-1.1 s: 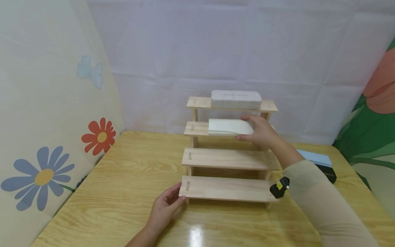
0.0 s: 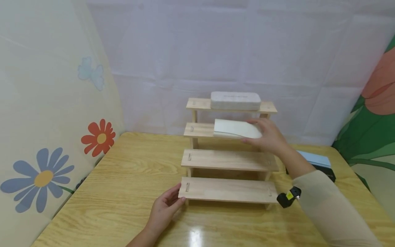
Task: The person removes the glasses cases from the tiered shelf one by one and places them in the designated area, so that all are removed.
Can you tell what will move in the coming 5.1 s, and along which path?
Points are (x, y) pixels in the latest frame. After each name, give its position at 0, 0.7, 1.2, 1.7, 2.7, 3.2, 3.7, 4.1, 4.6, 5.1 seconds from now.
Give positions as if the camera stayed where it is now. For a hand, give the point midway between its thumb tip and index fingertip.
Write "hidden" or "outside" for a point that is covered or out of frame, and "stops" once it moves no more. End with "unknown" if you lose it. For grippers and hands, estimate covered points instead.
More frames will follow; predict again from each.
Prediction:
cream flap glasses case: (239, 129) (252, 129) (264, 130) (274, 131) (293, 135) (305, 138) (314, 143) (317, 150) (317, 159) (313, 168)
right hand: (231, 130) (246, 131) (257, 131) (267, 133) (285, 136) (297, 139) (307, 145) (310, 152) (309, 162) (307, 170)

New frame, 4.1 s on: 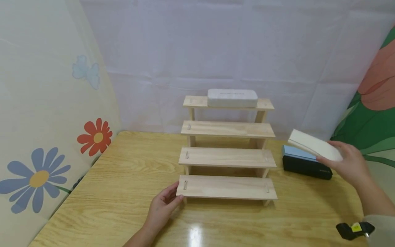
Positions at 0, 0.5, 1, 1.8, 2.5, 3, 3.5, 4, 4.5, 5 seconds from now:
cream flap glasses case: (314, 146) (314, 156) (310, 164) (308, 175) (308, 179) (308, 181) stops
right hand: (307, 149) (306, 158) (304, 166) (300, 176) (300, 180) (299, 182) (299, 184) (299, 184) (300, 184) (304, 182)

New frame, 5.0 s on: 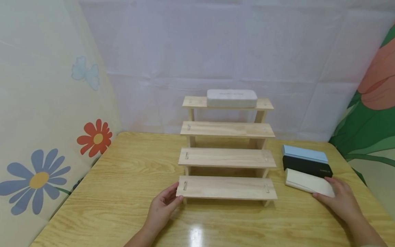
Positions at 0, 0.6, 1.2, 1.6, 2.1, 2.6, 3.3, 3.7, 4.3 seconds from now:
cream flap glasses case: (310, 183) (313, 182) (313, 180) (311, 174) stops
right hand: (305, 182) (313, 180) (313, 178) (312, 173) (312, 171) (310, 163) (296, 137) (281, 125) (267, 111)

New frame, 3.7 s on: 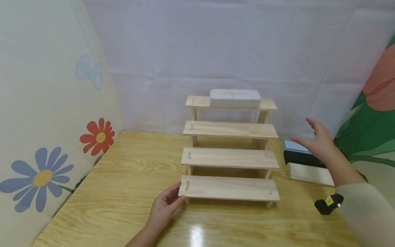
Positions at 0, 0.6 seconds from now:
right hand: (285, 125) (270, 112)

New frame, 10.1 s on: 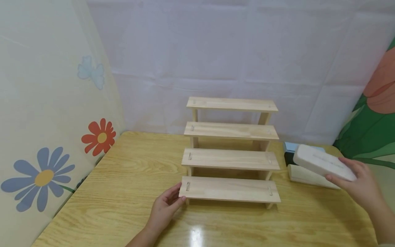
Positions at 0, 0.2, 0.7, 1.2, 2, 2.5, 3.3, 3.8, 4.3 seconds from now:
light gray rounded glasses case: (324, 164) (323, 168) (322, 178) (320, 187) (318, 196) (318, 197) (317, 196) (317, 195) (318, 192)
right hand: (318, 165) (318, 169) (316, 177) (314, 185) (311, 193) (310, 195) (309, 193) (310, 192) (314, 190)

